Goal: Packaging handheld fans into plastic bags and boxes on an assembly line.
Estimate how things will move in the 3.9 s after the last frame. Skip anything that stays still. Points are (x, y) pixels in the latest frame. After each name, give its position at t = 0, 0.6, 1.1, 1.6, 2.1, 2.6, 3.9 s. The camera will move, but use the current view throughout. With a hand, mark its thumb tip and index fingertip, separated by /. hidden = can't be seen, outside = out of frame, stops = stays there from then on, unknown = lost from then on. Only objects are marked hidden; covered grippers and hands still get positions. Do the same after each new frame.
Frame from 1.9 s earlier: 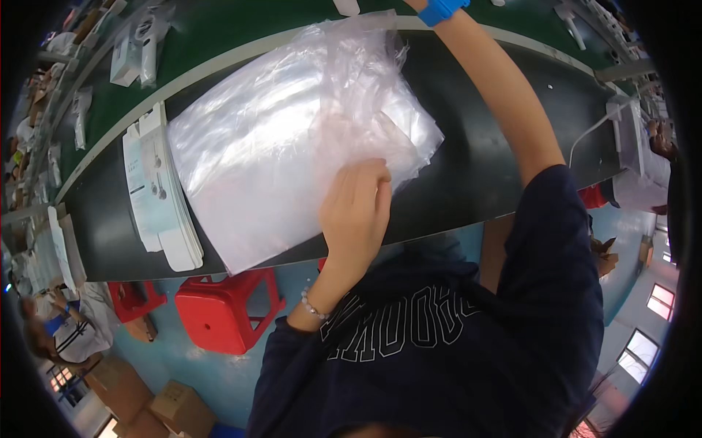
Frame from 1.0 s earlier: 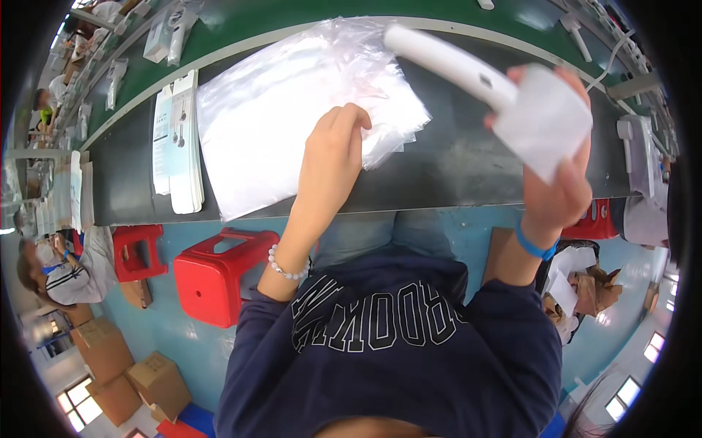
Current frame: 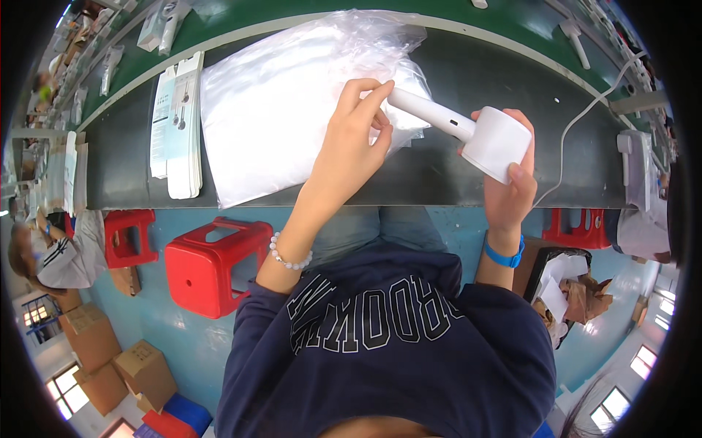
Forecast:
white handheld fan: (469, 131) (470, 137) (469, 128) (459, 89) (434, 11) outside outside
white handheld fan: (479, 3) (479, 3) (479, 3) (479, 3) (479, 3) hidden outside
clear plastic bag: (400, 93) (433, 99) (458, 105) (449, 74) (413, 1) outside outside
left hand: (387, 127)/(399, 88) (442, 166)/(463, 103) (456, 183)/(482, 122) (453, 157)/(483, 97) (419, 118)/(426, 82) (405, 168)/(405, 156) (378, 160)/(383, 154)
right hand: (514, 162)/(503, 105) (481, 169)/(502, 98) (461, 171)/(487, 97) (461, 134)/(478, 76) (449, 61)/(489, 7) outside outside

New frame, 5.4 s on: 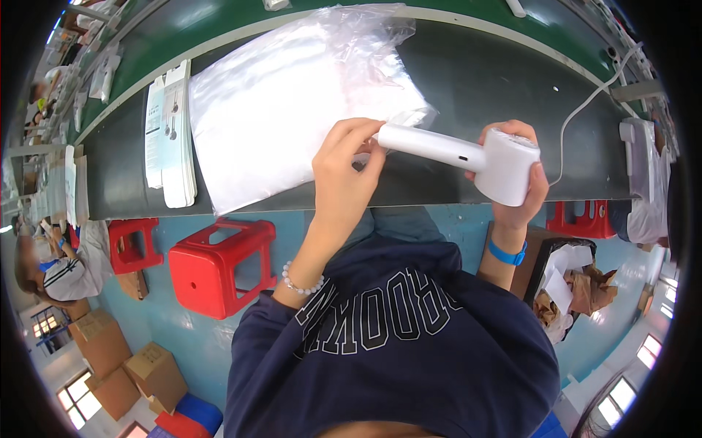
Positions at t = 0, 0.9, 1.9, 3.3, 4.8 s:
white handheld fan: (472, 157) (460, 139) (460, 20) outside outside
white handheld fan: (516, 8) (516, 8) (516, 8) outside (465, 134)
clear plastic bag: (400, 123) (427, 111) (444, 14) outside outside
left hand: (381, 145)/(382, 123) (449, 179)/(465, 128) (449, 150)/(466, 117) (366, 152)/(366, 137) (365, 113)/(366, 86)
right hand: (541, 164)/(503, 123) (485, 162)/(487, 107) (461, 51)/(498, 12) outside (523, 163)/(477, 102)

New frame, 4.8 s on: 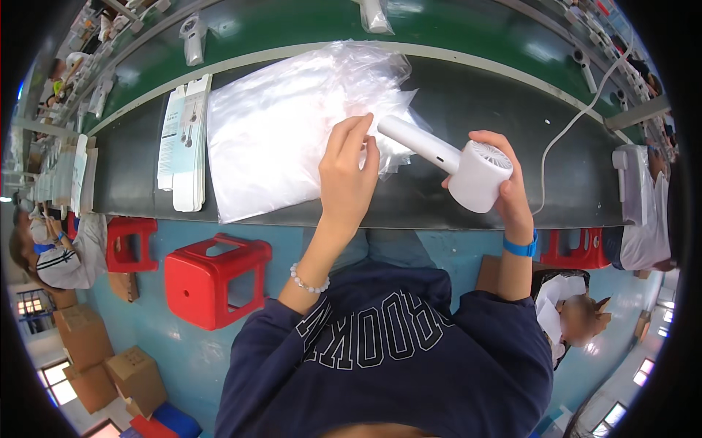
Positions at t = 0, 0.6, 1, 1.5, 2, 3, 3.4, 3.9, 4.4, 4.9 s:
white handheld fan: (455, 162) (473, 150) (472, 137) (456, 131) (469, 77) (446, 14) (395, 5) stops
clear plastic bag: (386, 131) (434, 123) (454, 125) (442, 119) (459, 76) (441, 19) (386, 9) stops
printed cardboard fan box: (190, 142) (190, 142) (190, 142) (190, 142) (190, 142) (189, 141) (258, 95) (420, 203) (434, 166) (431, 174)
left hand: (370, 142)/(372, 118) (455, 185)/(473, 146) (459, 197)/(474, 150) (470, 193)/(490, 145) (429, 144)/(445, 91) (201, 133)/(153, 124) (275, 157)/(184, 98) (374, 204)/(364, 170) (415, 205)/(352, 137) (438, 228)/(386, 122)
right hand: (508, 187)/(470, 135) (496, 156)/(483, 125) (482, 151)/(490, 125) (461, 172)/(475, 112) (466, 91)/(493, 61) outside (425, 56)/(409, 25) (476, 121)/(464, 47) (494, 196)/(480, 88) (451, 181)/(487, 100)

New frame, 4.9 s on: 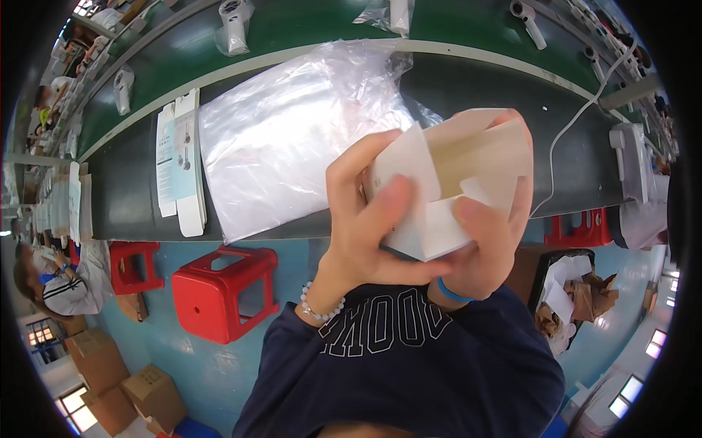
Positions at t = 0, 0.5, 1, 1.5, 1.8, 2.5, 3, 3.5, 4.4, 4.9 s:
printed cardboard fan box: (444, 188) (450, 216) (456, 234) (434, 260) (427, 258) (418, 244) (408, 223) (389, 224) (239, 14) (235, 24)
left hand: (454, 243)/(400, 146) (457, 238)/(460, 241) (446, 251)/(456, 268) (437, 318)/(402, 253) (442, 315)/(409, 252) (439, 278)/(420, 231) (433, 278)/(366, 167) (429, 271)/(262, 208) (415, 202)/(419, 176) (410, 202)/(416, 180)
right hand: (469, 202)/(501, 108) (477, 233)/(521, 134) (519, 206)/(506, 134) (510, 244)/(498, 164) (483, 257)/(509, 190) (454, 222)/(462, 188) (439, 221)/(414, 147) (422, 291)/(374, 157) (241, 53)/(234, 27) outside

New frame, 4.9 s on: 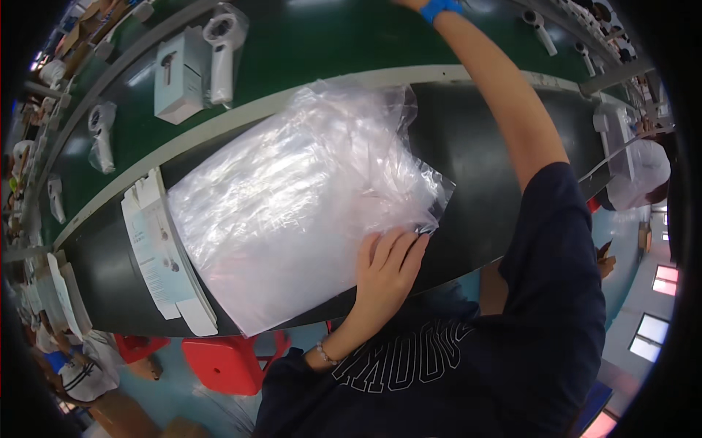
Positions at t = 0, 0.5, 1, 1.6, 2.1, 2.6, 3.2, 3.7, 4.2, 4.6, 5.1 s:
white handheld fan: hidden hidden hidden (537, 251) (517, 290) (509, 282) (519, 295) (542, 221) (418, 5) (400, 8) (474, 344)
clear plastic bag: hidden hidden hidden (464, 243) (474, 259) (503, 299) (527, 302) (538, 236) (415, 12) (397, 15) (448, 363)
printed cardboard fan box: (170, 254) (170, 254) (170, 254) (170, 254) (170, 254) (170, 254) (170, 254) (170, 254) (177, 243) (174, 248) (212, 305)
left hand: (419, 256)/(424, 236) (413, 247)/(414, 238) (421, 253)/(428, 253) (423, 246)/(428, 241) (425, 264)/(437, 249) (468, 297)/(490, 262) (491, 329)/(527, 291) (487, 306)/(525, 274) (196, 227)/(135, 231) (187, 225)/(130, 230) (280, 304)/(122, 276)
right hand: outside outside (494, 44)/(517, 36) (577, 279)/(569, 225) (548, 312)/(555, 234) (555, 281)/(524, 232) (504, 307)/(523, 258) (519, 218)/(555, 164) outside outside (417, 207)/(386, 25)

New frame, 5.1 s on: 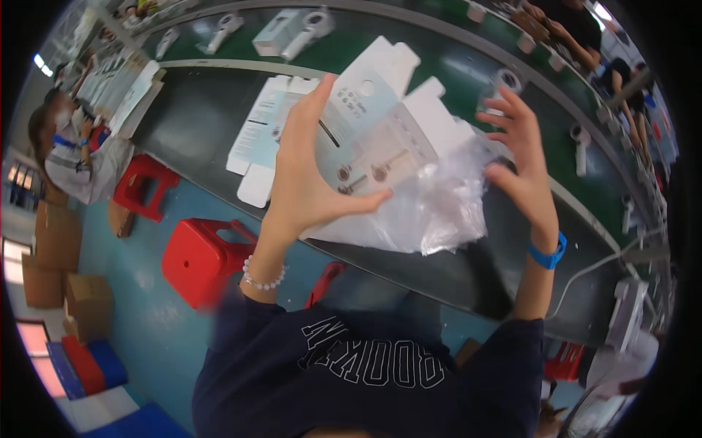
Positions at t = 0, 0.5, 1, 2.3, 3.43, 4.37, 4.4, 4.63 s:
printed cardboard fan box: (373, 131) (455, 194) (420, 193) (432, 182) (454, 234) (454, 244) (455, 241) (446, 264)
left hand: (375, 183)/(328, 82) (420, 249)/(423, 139) (416, 236)/(425, 152) (409, 215)/(410, 161) (436, 320)/(379, 186) (468, 272)/(469, 250) (466, 275)/(466, 245) (464, 292)/(458, 248)
right hand: (484, 163)/(505, 91) (486, 282)/(519, 150) (474, 215)/(493, 161) (547, 269)/(532, 126) (467, 261)/(518, 162) (497, 245)/(515, 183) (509, 242)/(514, 187) (497, 249)/(497, 205)

